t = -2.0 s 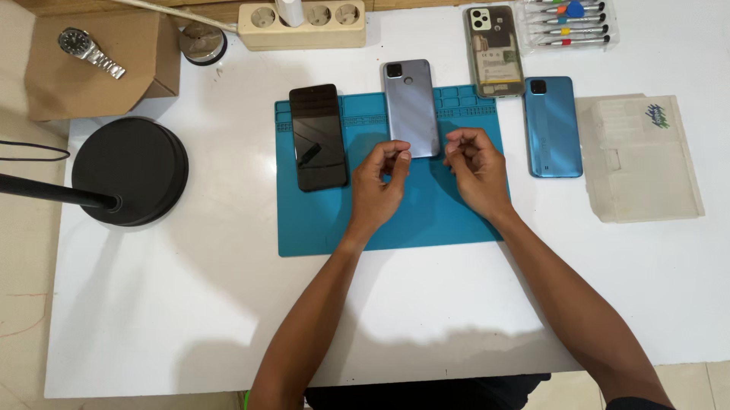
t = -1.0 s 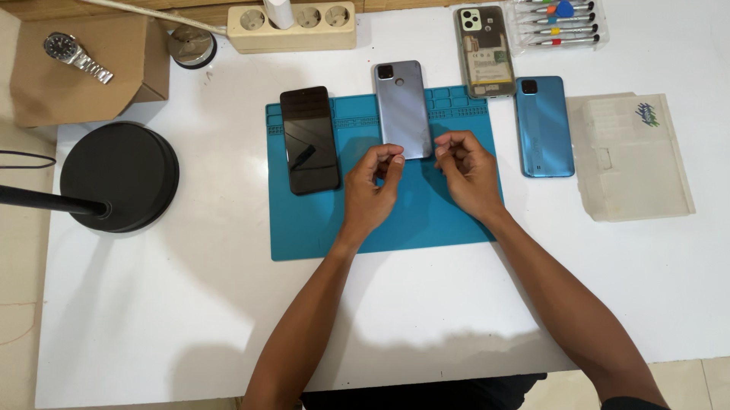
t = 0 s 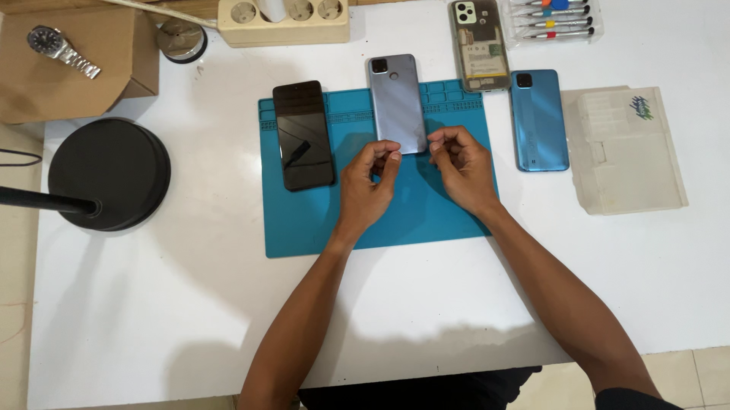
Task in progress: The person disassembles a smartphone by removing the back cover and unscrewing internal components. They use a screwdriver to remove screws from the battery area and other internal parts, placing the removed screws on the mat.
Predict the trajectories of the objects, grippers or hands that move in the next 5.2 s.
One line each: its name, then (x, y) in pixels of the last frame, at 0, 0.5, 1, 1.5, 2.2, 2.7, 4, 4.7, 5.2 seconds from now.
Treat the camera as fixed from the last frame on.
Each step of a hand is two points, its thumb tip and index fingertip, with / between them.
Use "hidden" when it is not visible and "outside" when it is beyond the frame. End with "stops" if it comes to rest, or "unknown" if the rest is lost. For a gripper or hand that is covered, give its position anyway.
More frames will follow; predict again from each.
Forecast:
left hand: (399, 154)/(400, 148) (398, 153)/(399, 148) (397, 155)/(398, 147) (377, 159)/(378, 151) (349, 153)/(356, 145) (318, 203)/(309, 121) (375, 183)/(352, 145) (413, 147)/(403, 99) (429, 147)/(425, 130)
right hand: (433, 145)/(430, 140) (431, 145)/(430, 140) (431, 145)/(428, 140) (411, 149)/(408, 144) (391, 152)/(392, 140) (467, 171)/(474, 94) (454, 144)/(478, 128) (514, 85)/(505, 86) (571, 4)/(589, 15)

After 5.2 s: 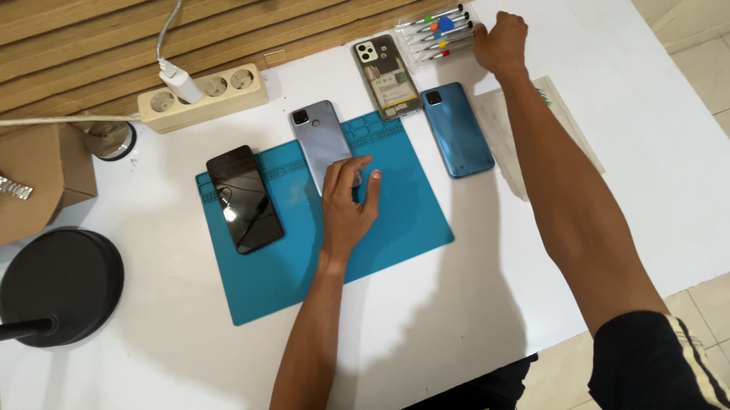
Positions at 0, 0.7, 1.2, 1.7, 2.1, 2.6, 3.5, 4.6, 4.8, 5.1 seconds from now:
silver-lavender smartphone: (325, 146) (327, 146) (327, 147) (326, 156) (311, 170) (310, 174) (311, 175) (316, 176) stops
clear tray of screwdrivers: (438, 35) (441, 37) (438, 26) (350, 70) (326, 82) (323, 83) (316, 92) stops
left hand: (378, 173)/(370, 158) (373, 170)/(317, 148) (370, 170)/(315, 149) (364, 181)/(307, 158) (351, 191)/(290, 172) (351, 196)/(288, 177) (350, 190)/(291, 173) (349, 192)/(299, 186) (337, 184)/(297, 183) (319, 174)/(299, 167)
right hand: (471, 14)/(490, 20) (488, 34)/(484, 37) (484, 23)/(481, 27) (401, 62)/(399, 62) (373, 74)/(372, 74) (369, 73)/(367, 76) (363, 86)/(368, 94) (342, 169)/(339, 162) stops

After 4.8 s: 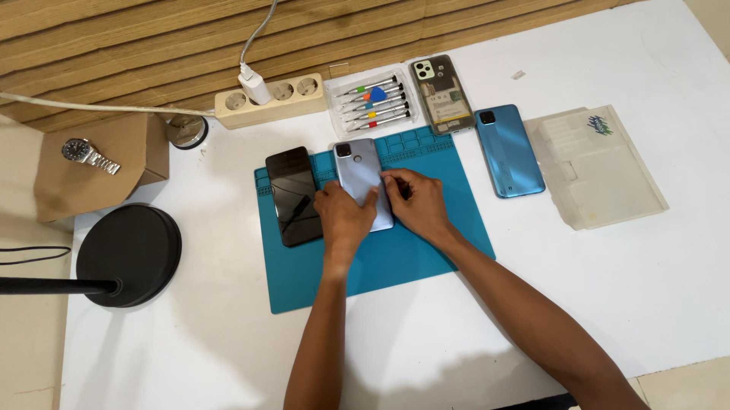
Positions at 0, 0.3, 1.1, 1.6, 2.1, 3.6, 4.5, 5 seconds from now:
silver-lavender smartphone: (363, 184) (364, 184) (380, 171) (386, 172) (395, 175) (387, 177) stops
left hand: (378, 195)/(339, 190) (362, 183)/(343, 174) (373, 177)/(363, 156) (376, 174)/(370, 158) (392, 178)/(380, 158) (398, 193)/(353, 146) (390, 194)/(367, 152) (395, 193)/(368, 149)
right hand: (386, 179)/(384, 173) (385, 178)/(382, 173) (392, 172)/(395, 153) (401, 171)/(407, 152) (404, 166)/(404, 159) (404, 184)/(384, 161) (394, 189)/(390, 148) (388, 201)/(383, 151)

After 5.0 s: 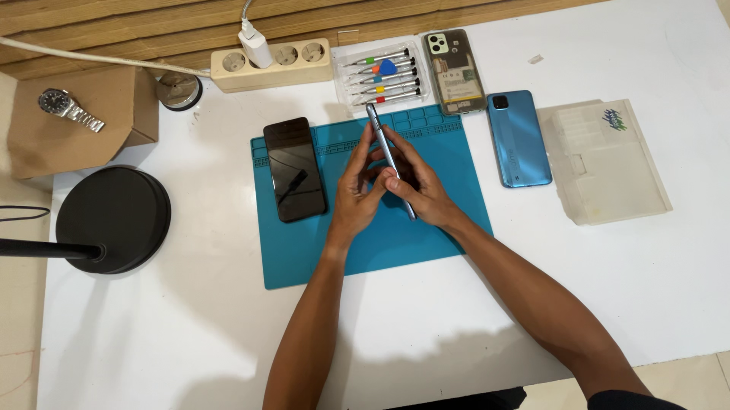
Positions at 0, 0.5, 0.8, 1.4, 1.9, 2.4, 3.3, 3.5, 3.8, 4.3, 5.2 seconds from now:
silver-lavender smartphone: (390, 161) (387, 161) (377, 165) (377, 168) (377, 166) (385, 168) (382, 160) (381, 160) (381, 161) (377, 160) (418, 158)
left hand: (395, 174)/(370, 126) (385, 166)/(361, 124) (387, 161)/(352, 123) (381, 159)/(351, 126) (382, 157)/(350, 125) (389, 159)/(366, 127) (371, 172)/(350, 125) (372, 172)/(351, 124) (372, 172)/(351, 125) (371, 159)/(346, 125) (346, 151)/(317, 134)
right hand: (387, 182)/(385, 129) (383, 186)/(387, 134) (386, 174)/(387, 178) (391, 173)/(409, 201) (401, 161)/(401, 183) (401, 156)/(406, 185) (405, 152)/(404, 132) (403, 153)/(401, 134) (403, 155)/(401, 135) (393, 153)/(406, 121) (418, 144)/(434, 128)

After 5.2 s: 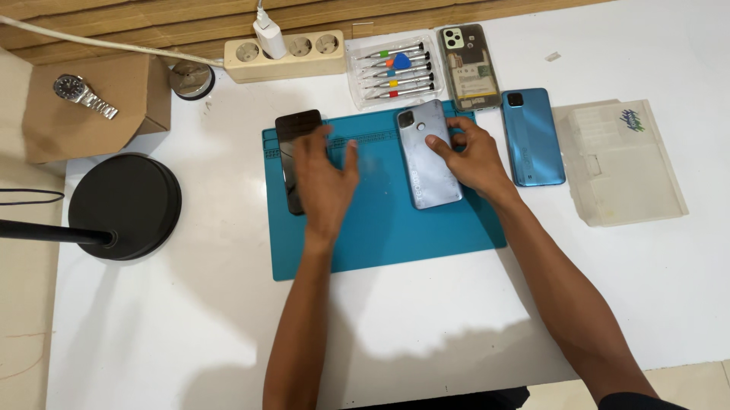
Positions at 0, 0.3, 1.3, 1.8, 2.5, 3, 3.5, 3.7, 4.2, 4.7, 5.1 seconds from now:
silver-lavender smartphone: (429, 154) (430, 156) (442, 195) (442, 195) (442, 195) (442, 195) (442, 195) (442, 195) (442, 195) (442, 195) (428, 157)
black smartphone: (301, 157) (305, 157) (359, 146) (366, 140) (352, 149) (290, 162) (281, 167) stops
dark gray phone back cover: hidden hidden hidden (382, 137) (429, 129) (427, 133) (414, 143) (407, 148) (379, 158) (331, 158) (331, 157)
left hand: (355, 146)/(327, 127) (344, 166)/(277, 149) (376, 152)/(368, 143) (364, 144)/(362, 117) (358, 146)/(347, 132) (297, 158)/(284, 149) (289, 167)/(269, 170) (288, 170)/(272, 176) (366, 171)/(346, 145) (323, 167)/(308, 148) (322, 167)/(307, 151)
right hand: (428, 140)/(444, 125) (427, 144)/(444, 131) (397, 175)/(400, 138) (386, 188)/(388, 129) (445, 123)/(436, 117) (440, 129)/(437, 116) (427, 138)/(428, 124) (417, 144)/(418, 130) (395, 159)/(391, 143) (417, 158)/(437, 121) (399, 184)/(446, 119)

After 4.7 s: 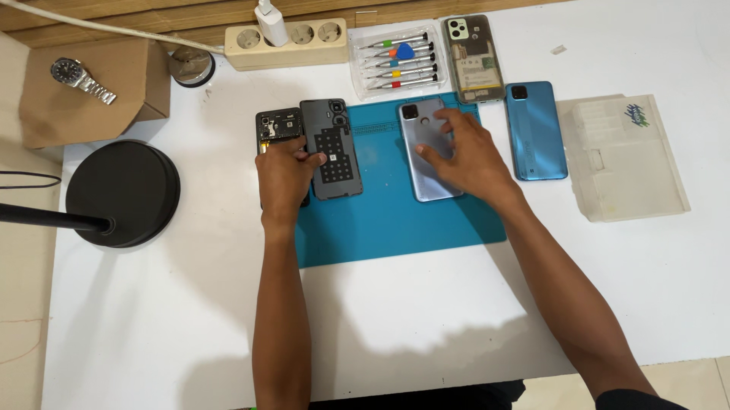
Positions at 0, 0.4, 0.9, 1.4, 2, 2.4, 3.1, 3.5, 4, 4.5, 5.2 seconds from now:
silver-lavender smartphone: (430, 149) (429, 150) (428, 147) (428, 148) (417, 132) (471, 96) (523, 58) stops
black smartphone: (282, 148) (282, 148) (282, 148) (282, 148) (282, 148) (282, 148) (282, 148) (282, 148) (281, 158) (270, 151) (437, 206)
left hand: (323, 159)/(309, 140) (322, 159)/(308, 142) (378, 147)/(365, 133) (407, 165)/(395, 154) (411, 150)/(408, 146) (423, 161)/(417, 140) (430, 177)/(424, 153) (421, 171)/(418, 146) (307, 169)/(260, 169) (303, 163)/(249, 143) (421, 247)/(441, 180)
right hand: (418, 152)/(439, 115) (399, 178)/(448, 113) (408, 181)/(451, 110) (409, 180)/(460, 114) (410, 180)/(443, 99) (451, 143)/(503, 68) (502, 77)/(542, 41) (496, 74)/(532, 49) (497, 61)/(522, 37) (422, 130)/(428, 107) (445, 87)/(441, 80)

